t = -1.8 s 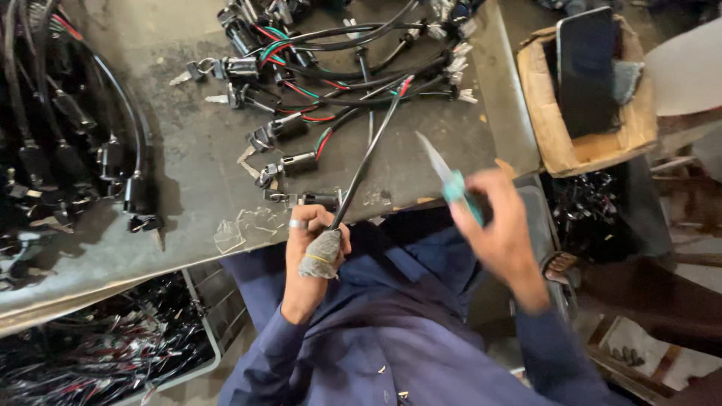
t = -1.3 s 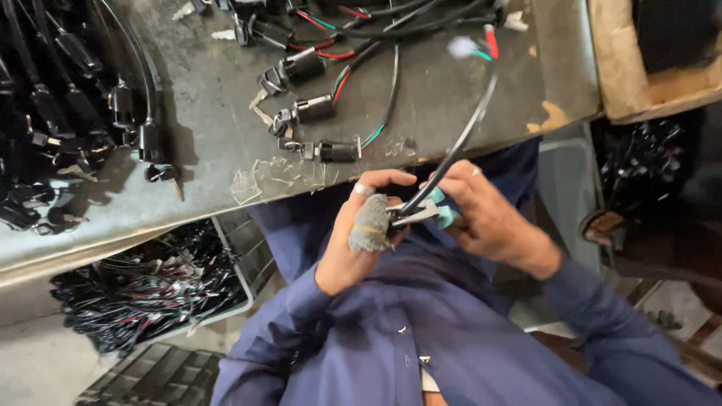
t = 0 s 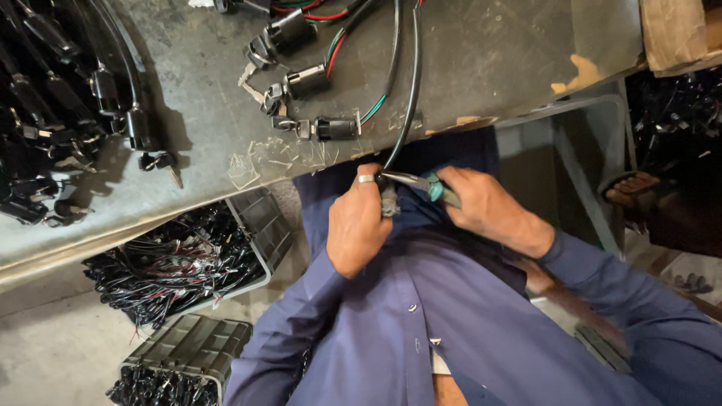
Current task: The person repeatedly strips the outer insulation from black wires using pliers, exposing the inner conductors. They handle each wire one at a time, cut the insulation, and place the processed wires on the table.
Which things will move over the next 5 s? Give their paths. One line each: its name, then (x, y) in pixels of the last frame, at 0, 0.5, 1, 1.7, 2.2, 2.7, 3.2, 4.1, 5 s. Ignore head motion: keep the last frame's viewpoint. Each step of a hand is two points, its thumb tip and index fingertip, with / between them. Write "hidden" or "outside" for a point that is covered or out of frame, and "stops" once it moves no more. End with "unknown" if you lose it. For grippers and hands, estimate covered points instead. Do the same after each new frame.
teal-handled needle-nose pliers: (432, 187) (420, 188) (425, 203) (428, 182) (426, 53) (346, 32) (359, 37) stops
black key switch with cable: (389, 165) (383, 157) (408, 196) (393, 157) hidden hidden hidden hidden hidden
black key switch with cable: hidden hidden hidden hidden hidden hidden (423, 160) (414, 141) (432, 176)
left hand: (380, 204)/(374, 168) (379, 186)/(375, 155) (405, 218)/(432, 195) (380, 219)/(368, 152) (129, 89)/outside outside (419, 211)/(429, 181) (404, 195)/(412, 161) (405, 200)/(409, 175)
right hand: (445, 200)/(439, 179) (427, 213)/(425, 189) (430, 206)/(420, 188) (429, 199)/(418, 174) (438, 93)/(435, 34) (366, 60)/(343, 24) outside (412, 166)/(410, 155) (415, 192)/(422, 147)

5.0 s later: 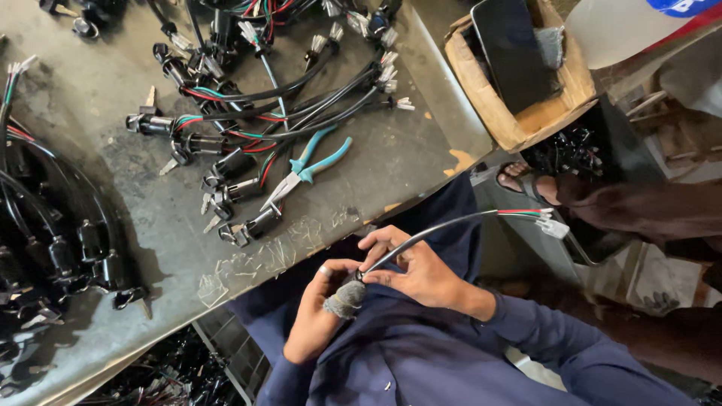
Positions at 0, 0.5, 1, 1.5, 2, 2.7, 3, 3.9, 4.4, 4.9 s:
teal-handled needle-nose pliers: (302, 171) (302, 171) (302, 171) (302, 171) (304, 173) (368, 267) (377, 271) (381, 248) (377, 252) (372, 263)
black key switch with cable: (378, 264) (336, 253) (354, 261) (359, 264) (321, 250) (324, 253) (354, 290) (342, 252) (333, 249) (335, 248)
left hand: (362, 289)/(360, 267) (331, 272)/(321, 262) (349, 277)/(345, 253) (348, 261)/(340, 245) (320, 265)/(311, 263) (331, 275)/(307, 254) (348, 306)/(336, 272) (353, 275)/(347, 266) (339, 283)/(323, 261) (334, 289)/(316, 259)
right hand: (367, 281)/(364, 243) (363, 269)/(348, 255) (364, 305)/(349, 276) (351, 288)/(343, 269) (340, 195)/(339, 167) (379, 287)/(359, 263) (382, 268)/(360, 256) (398, 250)/(372, 241) (385, 258)/(378, 245) (379, 278)/(376, 259)

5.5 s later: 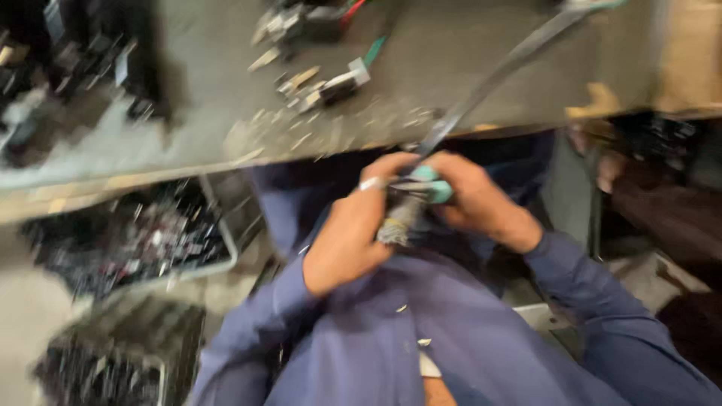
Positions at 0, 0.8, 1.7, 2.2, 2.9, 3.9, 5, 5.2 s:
teal-handled needle-nose pliers: (429, 186) (462, 116) (491, 13) stops
black key switch with cable: (342, 85) (365, 69) (460, 153) (470, 182) (431, 167) (439, 175) (423, 184) (426, 181)
left hand: (398, 220)/(406, 161) (351, 97)/(367, 51) (422, 196)/(431, 189) (443, 225)/(447, 188) (410, 192)/(410, 195) (407, 212)/(427, 167) (428, 204)/(428, 181) (413, 181)/(416, 160)
right hand: (427, 195)/(417, 178) (493, 126)/(504, 81) outside (680, 127)/(571, 143) (470, 167)/(439, 162) (441, 186)/(445, 173) (431, 210)/(424, 196) (423, 199)/(414, 185)

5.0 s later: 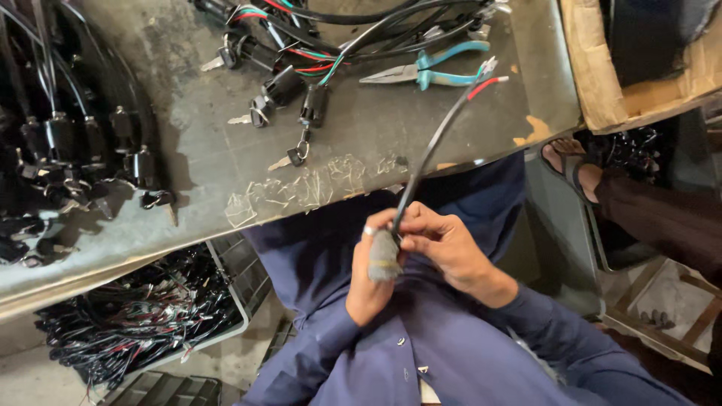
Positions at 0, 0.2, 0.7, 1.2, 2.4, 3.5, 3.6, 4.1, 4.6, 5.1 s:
teal-handled needle-nose pliers: (424, 72) (424, 72) (419, 76) (467, 154) (408, 231) (411, 217) (410, 217) (408, 223) (402, 232) (414, 226)
black key switch with cable: (397, 223) (396, 221) (349, 198) (335, 191) (368, 211) (366, 211) (366, 210) (367, 206) (367, 203) (376, 207)
left hand: (406, 241)/(402, 220) (387, 223)/(387, 204) (342, 210)/(340, 203) (329, 204)/(332, 196) (365, 251)/(363, 215) (375, 237)/(368, 217) (376, 236)/(368, 218) (362, 241)/(353, 212) (361, 240)/(350, 209) (375, 238)/(365, 205)
right hand: (408, 246)/(400, 234) (393, 238)/(385, 227) (422, 110)/(444, 52) (450, 182)/(474, 154) (423, 252)/(411, 218) (433, 224)/(411, 204) (435, 225)/(410, 203) (418, 231)/(407, 212) (404, 249)/(402, 223) (412, 243)/(405, 218)

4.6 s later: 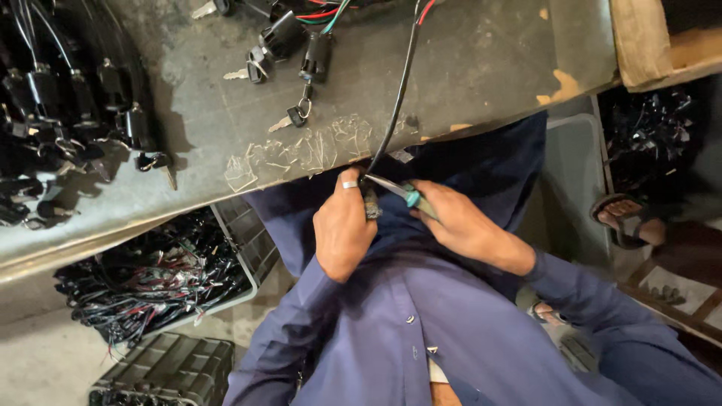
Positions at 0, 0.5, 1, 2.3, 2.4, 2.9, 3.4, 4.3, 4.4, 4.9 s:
teal-handled needle-nose pliers: (410, 196) (422, 190) (415, 201) (413, 74) (416, 98) outside stops
black key switch with cable: (373, 165) (385, 164) (389, 174) outside stops
black key switch with cable: (317, 55) (317, 55) (317, 55) (323, 23) (322, 23) (432, 154) (429, 170) (411, 135) (417, 126) (418, 129)
left hand: (366, 203)/(355, 170) (381, 200)/(371, 163) (393, 206)/(387, 166) (312, 78)/(302, 18) (308, 47)/outside (419, 182)/(425, 168) (411, 195)/(417, 175) (388, 161)/(371, 124) (394, 162)/(378, 117) (396, 176)/(389, 122)
right hand: (412, 213)/(409, 186) (420, 207)/(413, 180) (410, 206)/(410, 187) (433, 107)/(427, 60) (442, 112)/(426, 71) outside outside (412, 138)/(412, 123) (411, 132)/(413, 122) (403, 136)/(399, 132)

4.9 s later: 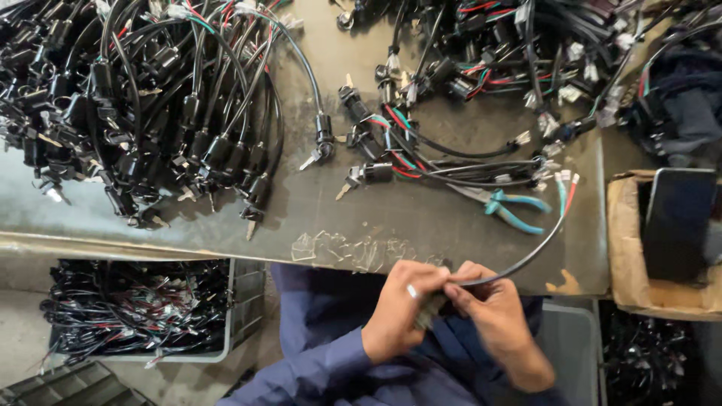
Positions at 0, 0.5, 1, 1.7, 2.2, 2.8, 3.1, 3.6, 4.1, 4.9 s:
teal-handled needle-nose pliers: (496, 202) (496, 202) (496, 202) (490, 221) (476, 306) (444, 306) (448, 318) (444, 314) (438, 318) (429, 324)
black key switch with cable: (457, 283) (421, 270) (443, 292) (407, 257) (410, 258) (417, 298) (413, 286) stops
left hand: (433, 313)/(449, 275) (416, 285)/(415, 254) (445, 314)/(443, 288) (401, 272)/(399, 266) (397, 271)/(406, 260) (399, 297)/(419, 291) (409, 314)/(414, 282) (408, 317)/(408, 302) (399, 315)/(400, 287) (396, 317)/(399, 289)
right hand: (445, 284)/(443, 279) (428, 309)/(422, 282) (442, 307)/(438, 291) (480, 234)/(510, 206) (466, 321)/(473, 298) (459, 317)/(447, 291) (468, 332)/(456, 298) (458, 328)/(449, 305) (442, 326)/(441, 309) (426, 334)/(425, 314)

